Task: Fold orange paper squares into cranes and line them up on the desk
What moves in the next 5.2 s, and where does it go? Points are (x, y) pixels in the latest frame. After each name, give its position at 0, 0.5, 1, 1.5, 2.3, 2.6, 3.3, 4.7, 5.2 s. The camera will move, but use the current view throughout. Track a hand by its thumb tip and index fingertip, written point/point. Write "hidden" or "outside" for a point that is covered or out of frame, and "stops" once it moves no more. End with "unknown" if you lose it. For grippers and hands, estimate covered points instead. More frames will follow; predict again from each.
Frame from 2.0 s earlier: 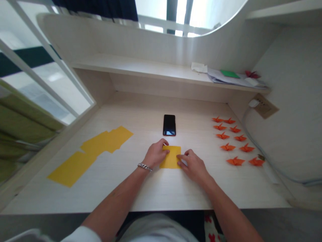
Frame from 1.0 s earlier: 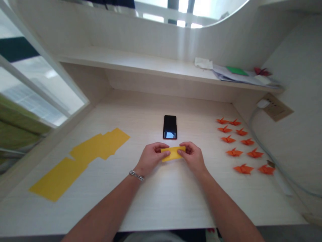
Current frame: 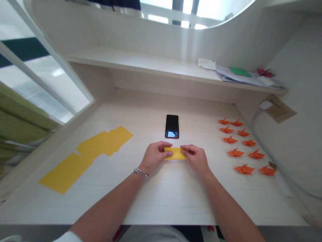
yellow paper square: (176, 153) (177, 154) (176, 155) (176, 156) (174, 162) (174, 162) (174, 162) (174, 159) (176, 159)
left hand: (174, 154)/(173, 147) (174, 153)/(173, 148) (173, 152)/(173, 149) (175, 153)/(175, 152) (177, 153)/(178, 153) (178, 154)/(178, 153) (177, 154)/(179, 151) (176, 149)/(175, 151) (177, 149)/(175, 149)

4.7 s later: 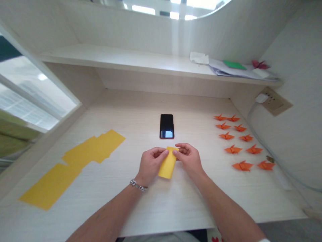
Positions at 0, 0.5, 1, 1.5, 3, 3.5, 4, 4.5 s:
yellow paper square: (169, 163) (171, 162) (169, 160) (167, 157) (176, 146) (176, 146) (174, 149) (171, 146)
left hand: (170, 152)/(170, 153) (171, 152)/(170, 151) (169, 151)/(169, 151) (166, 148)/(165, 148) (175, 161)/(175, 154) (174, 158)/(175, 155) (172, 153)/(172, 155) (169, 151)/(168, 153)
right hand: (174, 151)/(176, 146) (179, 147)/(179, 144) (177, 146)/(176, 146) (169, 151)/(171, 154) (175, 147)/(174, 146) (174, 148)/(174, 147) (173, 149)/(172, 149) (172, 147)/(172, 153)

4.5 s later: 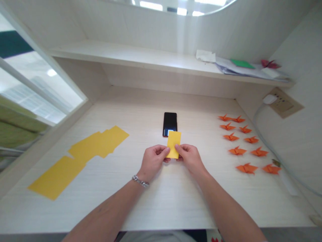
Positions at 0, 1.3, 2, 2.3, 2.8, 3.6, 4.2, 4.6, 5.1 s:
yellow paper square: (174, 145) (171, 142) (171, 148) (170, 160) (169, 161) (161, 151) (173, 163) (178, 157) (171, 163)
left hand: (172, 149)/(171, 151) (171, 148)/(171, 149) (173, 151)/(171, 152) (171, 150)/(170, 150) (170, 150)/(169, 151) (161, 142)/(160, 142) (171, 158)/(174, 158) (166, 151)/(168, 151) (169, 156)/(171, 159)
right hand: (175, 146)/(174, 151) (173, 149)/(174, 154) (175, 148)/(176, 153) (172, 154)/(173, 157) (171, 155)/(171, 158) (177, 151)/(176, 153) (177, 154)/(176, 156) (182, 149)/(181, 152) (185, 158)/(182, 160)

